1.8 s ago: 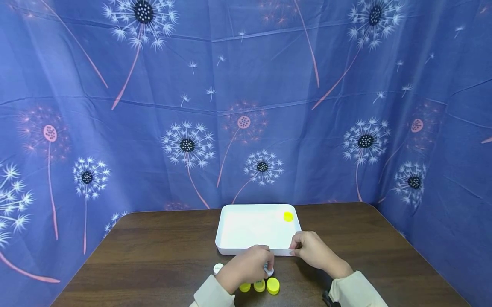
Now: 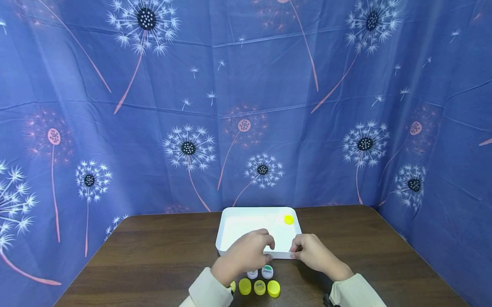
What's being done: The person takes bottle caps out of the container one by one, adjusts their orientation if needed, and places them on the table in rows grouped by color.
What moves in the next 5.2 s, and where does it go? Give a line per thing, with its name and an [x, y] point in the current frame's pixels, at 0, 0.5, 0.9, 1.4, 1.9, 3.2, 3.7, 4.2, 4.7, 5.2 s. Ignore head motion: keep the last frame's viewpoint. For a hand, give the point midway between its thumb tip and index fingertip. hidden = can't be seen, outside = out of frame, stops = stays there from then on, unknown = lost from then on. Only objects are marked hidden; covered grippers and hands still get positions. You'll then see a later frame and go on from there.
plain white bottle cap: hidden hidden hidden hidden [279, 226] [273, 217] [275, 237] [281, 264] [283, 269] [282, 271]
left hand: [276, 256] [286, 205] [284, 212] [282, 225] [281, 230] [280, 220] [283, 243] [289, 268] [288, 274] [286, 279]

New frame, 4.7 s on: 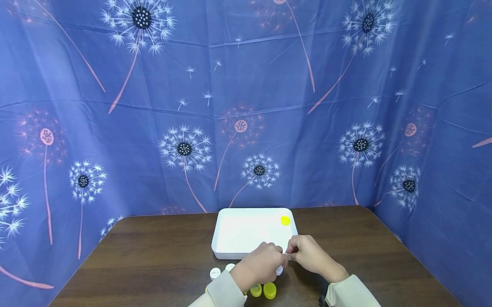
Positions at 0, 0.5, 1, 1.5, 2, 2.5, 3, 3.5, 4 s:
left hand: [285, 275] [282, 280] [283, 279] [284, 274] [289, 233] [297, 216] [287, 225] [290, 234] [289, 231]

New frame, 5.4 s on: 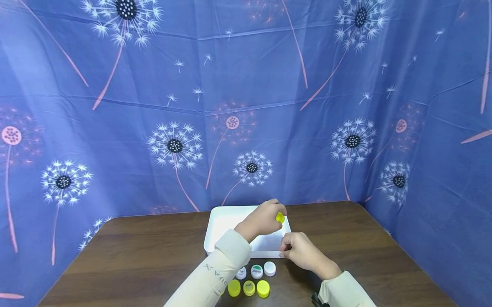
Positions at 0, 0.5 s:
yellow bottle cap: [280, 217] [260, 234]
left hand: [288, 222] [268, 239]

